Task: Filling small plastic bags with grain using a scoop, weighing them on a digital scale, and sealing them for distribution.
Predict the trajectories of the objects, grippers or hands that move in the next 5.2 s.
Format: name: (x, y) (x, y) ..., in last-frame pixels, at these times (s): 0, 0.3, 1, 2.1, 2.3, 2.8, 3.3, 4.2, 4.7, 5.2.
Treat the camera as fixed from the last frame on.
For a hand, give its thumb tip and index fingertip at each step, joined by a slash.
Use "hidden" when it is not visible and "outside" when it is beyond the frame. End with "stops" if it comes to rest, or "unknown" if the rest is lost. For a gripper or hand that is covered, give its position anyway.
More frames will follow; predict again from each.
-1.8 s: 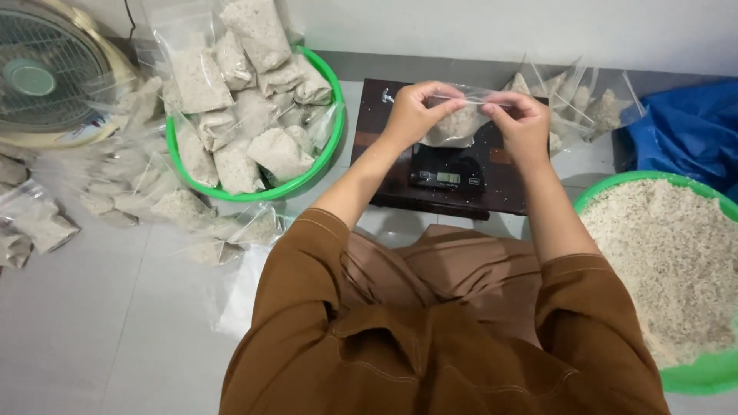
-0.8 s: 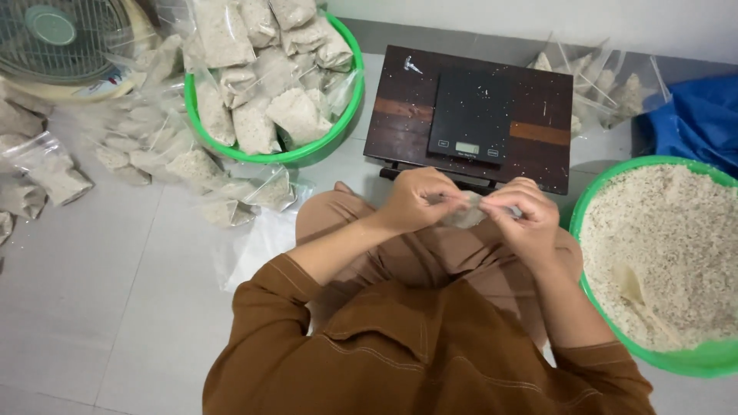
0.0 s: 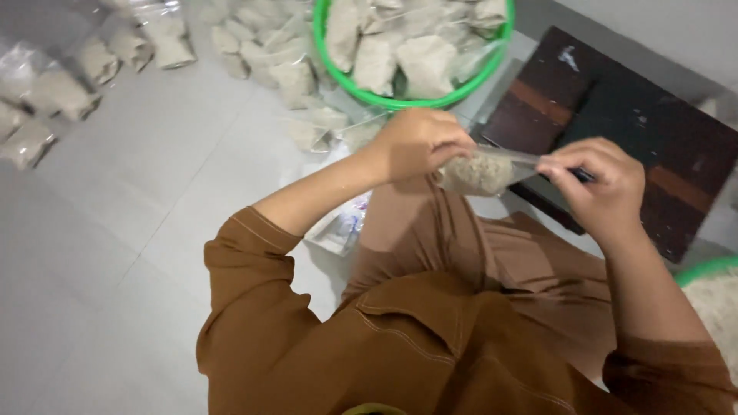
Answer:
small clear zip bag of grain: (482, 171) (388, 123) (289, 124) (287, 142) stops
small clear zip bag of grain: hidden hidden hidden (335, 179) (330, 181) (335, 131) (510, 109) (604, 152) (615, 157) (614, 159)
left hand: (464, 152)/(467, 154) (355, 107)/(356, 100) (262, 107)/(264, 100) (295, 181)/(292, 188) (300, 188)/(302, 193) (299, 153)/(303, 150) (504, 178)/(523, 79) (585, 193)/(646, 109) (591, 198)/(658, 116) (591, 203)/(658, 123)
right hand: (541, 167)/(549, 165) (429, 116)/(432, 111) (300, 112)/(304, 113) (342, 139)/(345, 134) (360, 131)/(359, 128) (377, 120)/(370, 110) (519, 117)/(523, 103) (641, 179)/(644, 165) (654, 182)/(659, 169) (650, 183)/(663, 167)

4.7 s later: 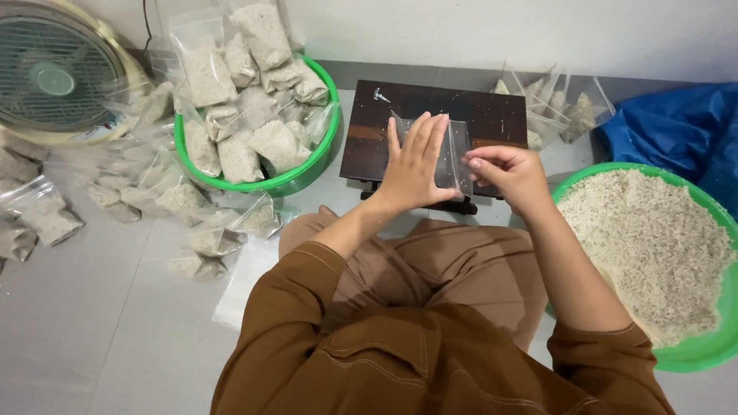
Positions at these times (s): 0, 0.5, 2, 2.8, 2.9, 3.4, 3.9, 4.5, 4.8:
small clear zip bag of grain: (443, 156) (444, 156) (605, 159) (662, 202) (663, 202) (680, 219) (682, 241) (688, 245) (674, 236)
cream plastic scoop: hidden hidden (622, 286) (654, 243) (629, 242) (627, 266) outside (729, 252) outside
left hand: (451, 190)/(446, 119) (454, 193)/(450, 123) (601, 197)/(623, 132) (645, 234)/(690, 173) (645, 234)/(688, 173) (653, 246)/(701, 186) (667, 266)/(687, 208) (675, 274)/(684, 215) (667, 264)/(676, 207)
right hand: (475, 161)/(474, 151) (472, 163)/(474, 149) (647, 271)/(653, 270) (675, 269)/(671, 274) (646, 259)/(642, 266) (649, 288)/(637, 289) outside outside outside

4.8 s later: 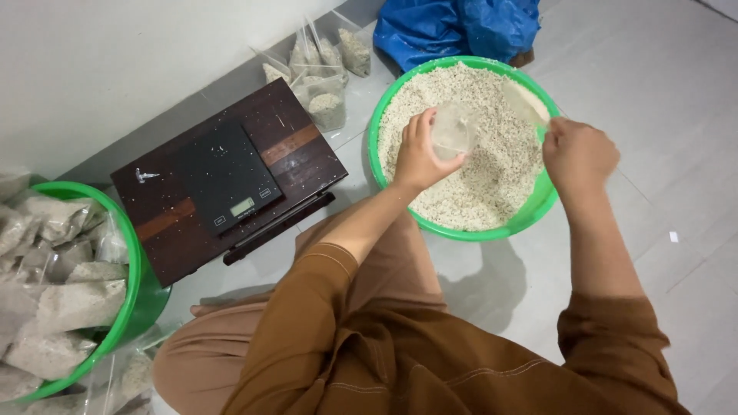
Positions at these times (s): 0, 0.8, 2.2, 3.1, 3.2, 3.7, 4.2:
cream plastic scoop: (528, 106) (476, 160) (521, 94) (478, 159) (489, 147) (505, 118) (483, 124)
right hand: (552, 138)/(552, 137) (493, 167)/(492, 177) (546, 128)/(549, 123) (497, 172)/(496, 173) (513, 165)/(510, 165) (539, 142)/(538, 136) (514, 147)/(517, 149)

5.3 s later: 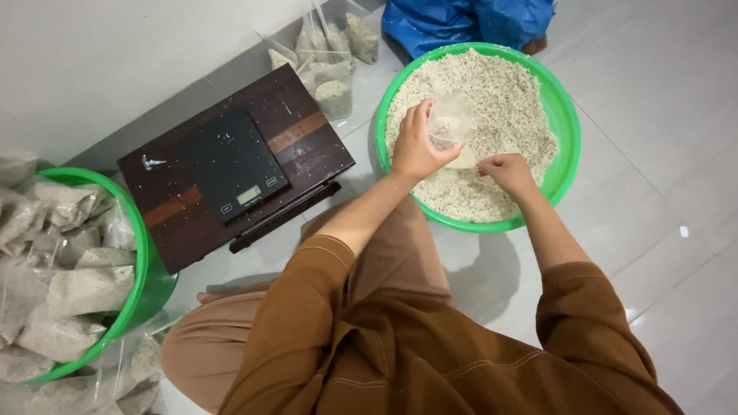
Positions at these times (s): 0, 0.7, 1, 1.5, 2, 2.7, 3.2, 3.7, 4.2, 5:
small clear zip bag of grain: (450, 124) (454, 128) (459, 128) (455, 127) (454, 130) (450, 145) (450, 121) (292, 126) (204, 165) (212, 165)
cream plastic scoop: (466, 159) (501, 102) (483, 114) (520, 145) (510, 158) (494, 180) stops
left hand: (459, 150)/(432, 101) (461, 152)/(435, 104) (465, 154)/(440, 105) (463, 156)/(438, 105) (463, 157)/(437, 106) (439, 133)/(442, 126) (426, 118)/(427, 112) (250, 117)/(247, 109) (168, 184)/(163, 170) (160, 294)/(143, 283)
right hand: (481, 166)/(480, 166) (538, 130)/(537, 122) (520, 142)/(514, 129) (548, 157)/(549, 159) (486, 147)/(482, 137) (478, 125)/(479, 126) (485, 107)/(485, 108) (345, 84)/(345, 85) (235, 132)/(225, 122) (316, 183)/(305, 169)

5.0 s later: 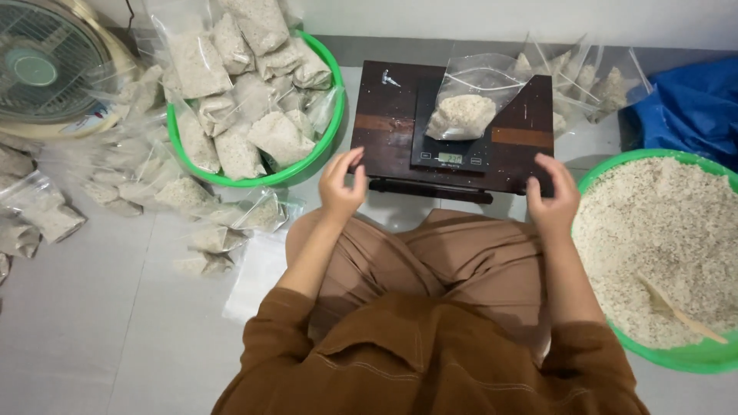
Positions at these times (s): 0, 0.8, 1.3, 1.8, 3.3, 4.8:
small clear zip bag of grain: (468, 104) (468, 104) (468, 104) (479, 94) (649, 217) (660, 227)
cream plastic scoop: (669, 304) (669, 304) (669, 304) (669, 304) (673, 277) outside
left hand: (360, 164)/(363, 147) (351, 165)/(347, 157) (379, 153)/(377, 141) (469, 107)/(454, 55) (648, 234)/(662, 192) (647, 246)/(668, 192)
right hand: (530, 176)/(535, 158) (545, 182)/(544, 171) (539, 161)/(537, 151) (522, 88)/(527, 81) (697, 303)/(692, 308) outside

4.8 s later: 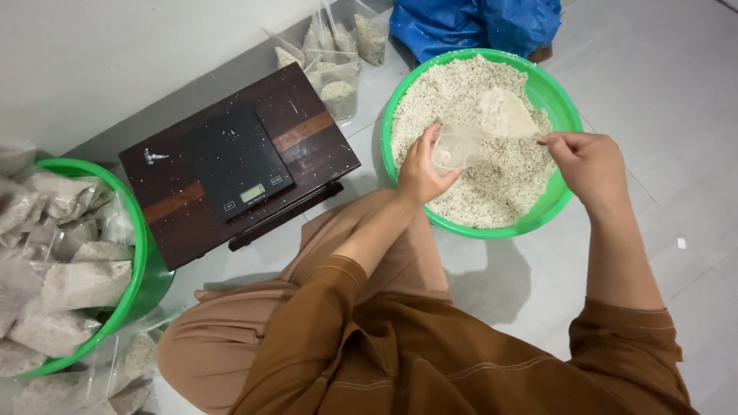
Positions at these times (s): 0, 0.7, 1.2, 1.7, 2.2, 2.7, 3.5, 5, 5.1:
small clear zip bag of grain: (455, 149) (455, 146) (452, 147) (452, 147) (457, 145) (458, 144) (457, 147) (457, 137) (463, 128)
cream plastic scoop: (509, 116) (525, 109) (486, 164) (512, 134) (501, 126) (495, 127) (532, 129) (489, 186) (489, 186)
left hand: (457, 169)/(437, 124) (463, 168)/(435, 122) (465, 172)/(435, 125) (467, 171)/(435, 123) (463, 168)/(436, 122) (463, 169)/(435, 122) (464, 169)/(441, 129) (430, 150)/(417, 113) (464, 175)/(427, 126)
right hand: (554, 142)/(546, 143) (563, 140)/(563, 129) (508, 172)/(510, 183) (545, 160)/(542, 162) (544, 157)/(543, 152) (535, 157)/(536, 148) (566, 157)/(569, 156) (490, 125)/(490, 128) (493, 119)/(493, 120)

